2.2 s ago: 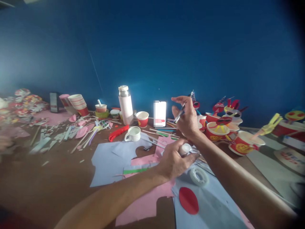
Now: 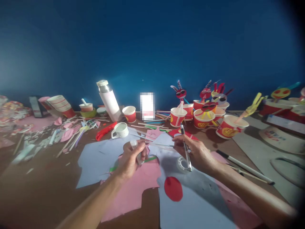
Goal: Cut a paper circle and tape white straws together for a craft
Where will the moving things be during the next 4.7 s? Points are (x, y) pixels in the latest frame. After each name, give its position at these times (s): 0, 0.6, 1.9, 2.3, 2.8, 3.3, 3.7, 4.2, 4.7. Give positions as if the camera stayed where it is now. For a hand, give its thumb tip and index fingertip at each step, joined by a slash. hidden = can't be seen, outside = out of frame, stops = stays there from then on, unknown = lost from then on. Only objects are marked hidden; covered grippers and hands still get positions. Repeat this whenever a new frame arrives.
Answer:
black and silver pen: (186, 149) (182, 155) (184, 146) (175, 156) (180, 160) (180, 162) (180, 162) (182, 162) (187, 148)
white glue stick: (136, 151) (137, 153) (142, 157) (149, 162) (146, 160) (145, 160) stops
white straws: (161, 146) (161, 150) (162, 140) (158, 151) (155, 151) (155, 151) (156, 152) (158, 158) (159, 165)
left hand: (145, 143)/(146, 147) (146, 145)/(144, 149) (151, 148)/(153, 149) (161, 154)/(163, 159) (158, 154)/(160, 163) (158, 155)/(156, 163) (157, 154)/(154, 164) (156, 155)/(155, 164) (154, 154)/(154, 161)
right hand: (177, 148)/(174, 143) (174, 155)/(171, 149) (181, 148)/(174, 145) (180, 158)/(167, 155) (167, 157)/(166, 156) (166, 160)/(167, 159) (166, 158)/(168, 158) (172, 154)/(169, 153) (178, 146)/(177, 145)

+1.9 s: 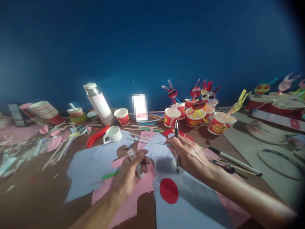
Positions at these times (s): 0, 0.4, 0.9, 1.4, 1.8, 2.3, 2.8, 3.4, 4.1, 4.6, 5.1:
black and silver pen: (177, 146) (168, 157) (173, 162) (173, 164) (173, 164) (175, 163) (180, 149) (175, 168) (173, 169) (171, 173) (169, 173)
white glue stick: (135, 162) (142, 167) (139, 165) (138, 165) (137, 164) (137, 164) (136, 164) (132, 162) (133, 162) (134, 163) (135, 162)
white straws: (155, 142) (151, 154) (148, 154) (148, 155) (149, 156) (151, 161) (153, 169) (148, 159) (150, 158) (151, 162) (152, 164)
left hand: (144, 152)/(146, 152) (154, 157)/(156, 162) (151, 158)/(153, 167) (150, 159)/(150, 167) (149, 158)/(147, 168) (149, 159)/(149, 168) (147, 158)/(147, 165) (144, 152)/(144, 156) (146, 155)/(144, 157) (147, 155)/(147, 161) (147, 155)/(147, 160)
right hand: (174, 148)/(168, 147) (173, 160)/(160, 158) (160, 160)/(159, 159) (159, 163)/(160, 162) (159, 161)/(162, 161) (165, 157)/(162, 156) (171, 147)/(169, 147) (163, 163)/(162, 162) (165, 163)/(163, 163) (165, 165)/(163, 165) (163, 167)/(163, 168)

